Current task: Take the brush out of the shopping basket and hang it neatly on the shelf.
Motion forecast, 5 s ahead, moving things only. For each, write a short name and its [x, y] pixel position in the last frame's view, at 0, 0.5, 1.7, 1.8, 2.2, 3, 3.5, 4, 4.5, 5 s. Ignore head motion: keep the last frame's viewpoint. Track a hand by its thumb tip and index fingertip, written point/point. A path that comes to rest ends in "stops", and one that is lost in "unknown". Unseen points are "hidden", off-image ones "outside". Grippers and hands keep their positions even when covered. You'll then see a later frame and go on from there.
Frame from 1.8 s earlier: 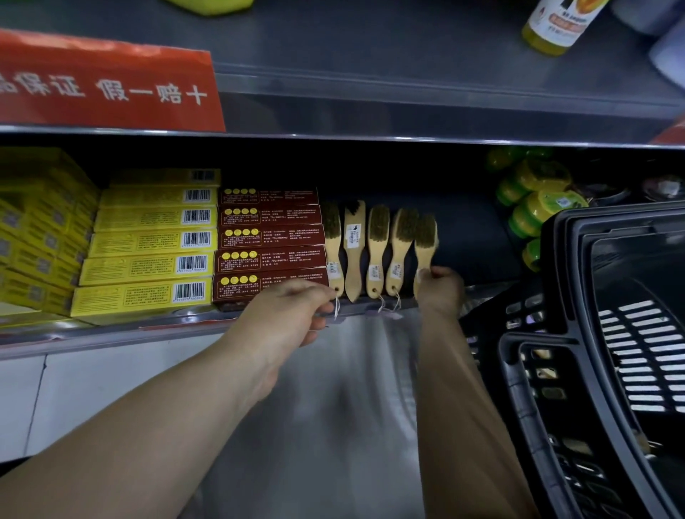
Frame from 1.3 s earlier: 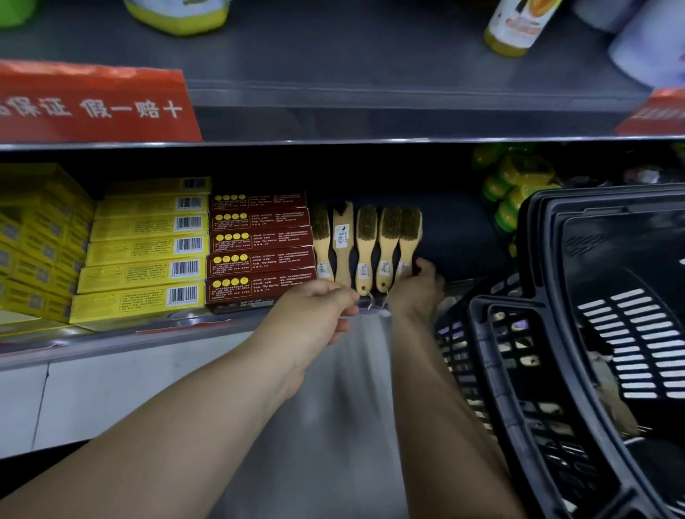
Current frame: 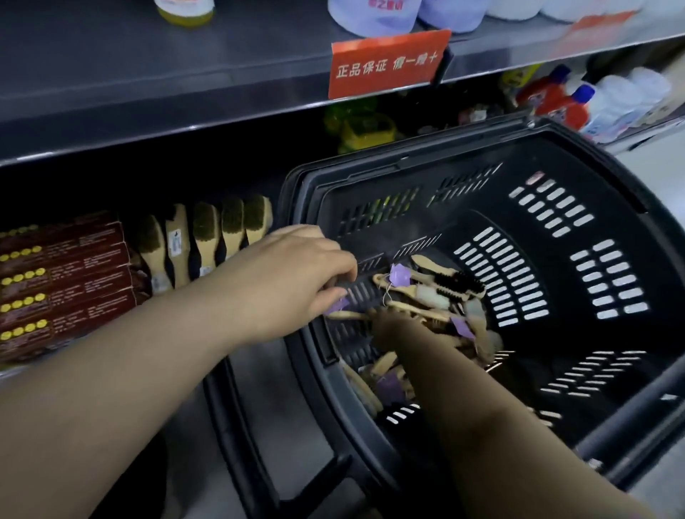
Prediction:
large double-sided wooden brush: [412, 311] [388, 275] [353, 186] [343, 185] [418, 198] [403, 209] [398, 198] [408, 208] [405, 204] [397, 214]
wooden brush with white fluffy head: [362, 390] [362, 390] [354, 358] [353, 356] [424, 337] [406, 242] [400, 245] [406, 246] [406, 245] [397, 234]
double-sided wooden brush: [478, 330] [478, 330] [478, 330] [478, 330] [478, 330] [478, 330] [463, 309] [486, 238] [465, 228] [424, 237]
left hand: [361, 285]/[367, 273] [384, 238]/[390, 216] [358, 229]/[369, 233] [353, 234]/[362, 232] [382, 256]/[400, 257] [389, 274]/[381, 254] [395, 278]/[392, 259] [409, 259]/[406, 255] [419, 258]/[411, 241] [405, 291]/[399, 280]
right hand: [374, 332]/[371, 309] [367, 293]/[367, 278] unknown

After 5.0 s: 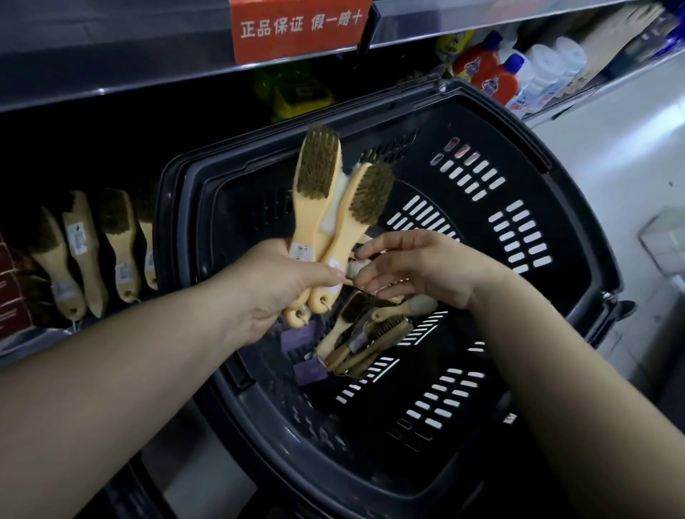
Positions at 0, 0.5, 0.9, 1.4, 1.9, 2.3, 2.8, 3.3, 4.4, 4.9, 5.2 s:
large double-sided wooden brush: [311, 214] [305, 214] [293, 203] [302, 212] [302, 202] [309, 208] [370, 190] [240, 175] outside [28, 245] [44, 242]
wooden brush with white fluffy head: [333, 219] [328, 218] [318, 208] [327, 211] [324, 210] [331, 212] [390, 196] [280, 184] [10, 245] [57, 243] [73, 239]
double-sided wooden brush: [349, 233] [337, 231] [332, 212] [347, 216] [349, 204] [353, 206] [420, 200] [329, 177] outside [19, 226] [44, 222]
wooden brush with dark bristles: [340, 326] [340, 326] [368, 272] [359, 261] [357, 246] [360, 252] [421, 236] [371, 201] [68, 254] [104, 246] [120, 241]
wooden brush with dark bristles: hidden hidden hidden hidden hidden [392, 307] [446, 248] [416, 235] [207, 220] [198, 213] [169, 209]
left hand: [343, 281]/[337, 270] [325, 291]/[318, 279] [348, 264]/[337, 264] [352, 293]/[337, 286] [352, 274]/[337, 264] [354, 282]/[340, 267] [410, 264]/[400, 251] [366, 265]/[367, 242] [82, 275]/[35, 269] [114, 269]/[96, 264] [132, 269]/[118, 264]
right hand: [370, 269]/[357, 261] [356, 320]/[356, 306] [392, 233]/[370, 205] [373, 222]/[360, 195] [381, 222]/[368, 241] [394, 282]/[384, 298] [437, 270]/[430, 254] [410, 280]/[357, 224] [197, 251]/[201, 243] [209, 242]/[208, 232] [127, 250]/[123, 266]

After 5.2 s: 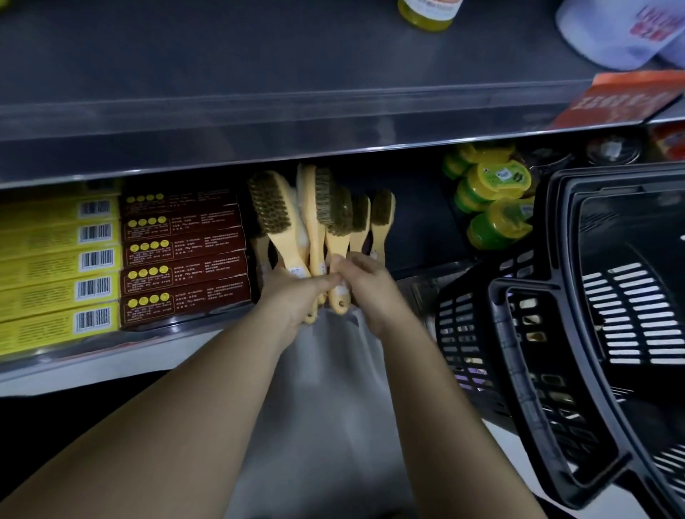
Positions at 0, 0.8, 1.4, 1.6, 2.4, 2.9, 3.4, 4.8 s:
large double-sided wooden brush: [284, 235] [293, 240] [305, 236] [302, 235] [309, 237] [317, 238] [322, 234] [271, 225]
wooden brush with white fluffy head: [303, 238] [313, 243] [326, 247] [324, 249] [336, 254] [343, 255] [365, 250] [449, 221]
double-sided wooden brush: [315, 225] [332, 235] [432, 221] [423, 228] stops
wooden brush with dark bristles: [338, 248] [399, 231] stops
left hand: [341, 274]/[324, 265] [349, 275]/[335, 276] [351, 267]/[341, 266] [336, 269]/[327, 260] [337, 263]/[333, 260] [351, 263]/[338, 257] [353, 250]/[350, 251] [271, 260]/[268, 262]
right hand: [336, 256]/[329, 268] [403, 243]/[406, 238] [416, 245]/[411, 231] [413, 250]/[411, 242] [397, 252]/[400, 246] [404, 287]/[388, 273] [364, 278]/[358, 267] [282, 271]/[277, 267]

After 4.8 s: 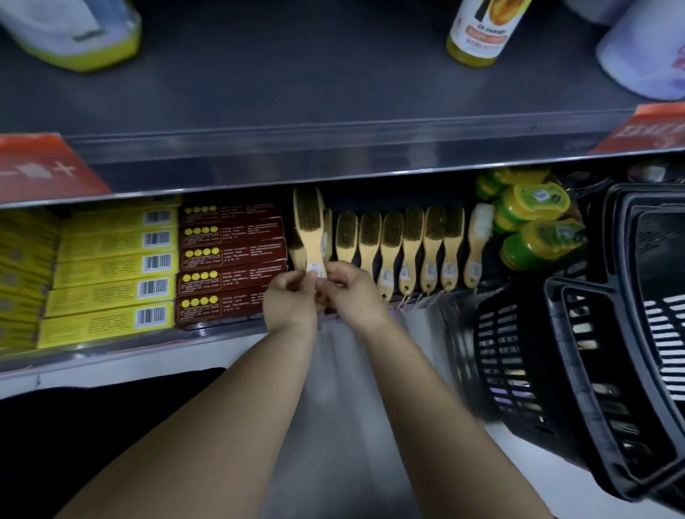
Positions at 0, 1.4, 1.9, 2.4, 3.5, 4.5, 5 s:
large double-sided wooden brush: [311, 238] [313, 252] stops
large wooden brush with white fluffy head: hidden hidden [675, 434] [655, 407] outside outside outside
large wooden brush with dark bristles: hidden hidden [651, 411] hidden [525, 407] [674, 330] [651, 300]
left hand: [310, 270]/[307, 271] [666, 357]/[662, 317] [663, 374]/[628, 360] [637, 359]/[596, 357] [628, 337]/[642, 327] [636, 309]/[662, 322] [666, 335]/[658, 308]
right hand: [320, 280]/[315, 277] [659, 374]/[639, 385] unknown

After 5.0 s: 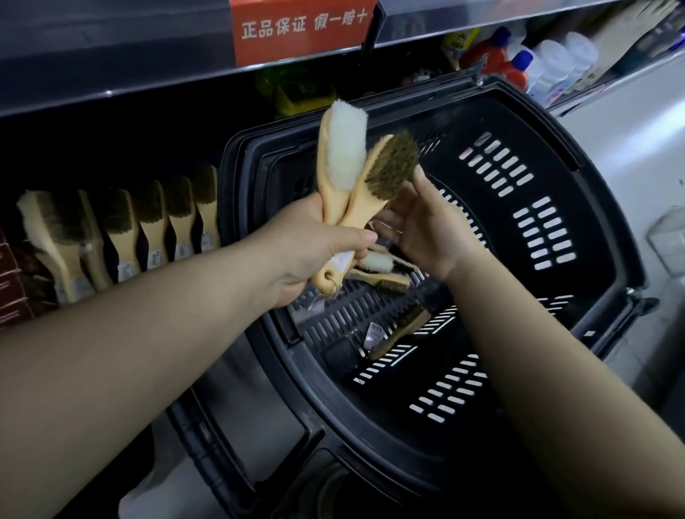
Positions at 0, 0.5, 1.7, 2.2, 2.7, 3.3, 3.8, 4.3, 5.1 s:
large wooden brush with white fluffy head: [337, 193] [329, 184] [310, 173] [318, 163] [328, 172] hidden hidden hidden hidden
large wooden brush with dark bristles: [364, 211] [357, 208] [339, 191] [342, 190] [337, 193] [248, 214] outside outside outside
large double-sided wooden brush: [399, 333] [386, 335] [378, 198] [381, 195] [377, 199] [301, 209] outside outside outside
large wooden brush with dark bristles: [377, 279] [377, 279] [377, 279] [383, 288] [387, 295] [370, 265] outside [3, 270] outside
left hand: [377, 240]/[372, 216] [369, 231]/[371, 214] [373, 240]/[358, 202] [367, 241]/[362, 198] [364, 242]/[360, 200] [299, 253]/[302, 223] outside outside outside
right hand: [401, 171]/[371, 184] [380, 303]/[395, 302] [424, 130]/[366, 148] unknown

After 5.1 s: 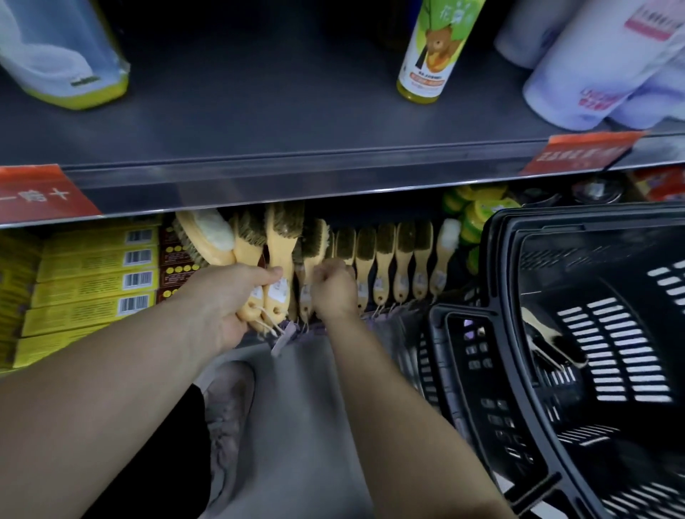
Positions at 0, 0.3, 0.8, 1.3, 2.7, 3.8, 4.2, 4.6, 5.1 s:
large wooden brush with white fluffy head: [217, 255] [236, 261] [227, 258] [245, 263] [317, 252] [396, 269] [377, 264] [373, 262] [381, 262]
large wooden brush with dark bristles: [248, 259] [265, 262] [257, 267] [276, 266] [353, 269] stops
large double-sided wooden brush: [280, 260] [296, 265] [346, 259] [334, 265] [327, 265] stops
left hand: [284, 274]/[277, 271] [298, 282]/[293, 277] [263, 267]/[266, 278] [284, 273]/[282, 279] [313, 273]/[330, 265] [325, 253]/[332, 240] [371, 261]/[371, 218] [364, 256]/[363, 216] [329, 229]/[335, 196]
right hand: [320, 263]/[320, 266] [276, 264]/[271, 277] [346, 266]/[342, 266] [329, 276]/[331, 281] [344, 288]/[345, 277] [405, 273]/[396, 268] [377, 271]/[374, 258] [374, 267]/[372, 259] [379, 269]/[388, 252]

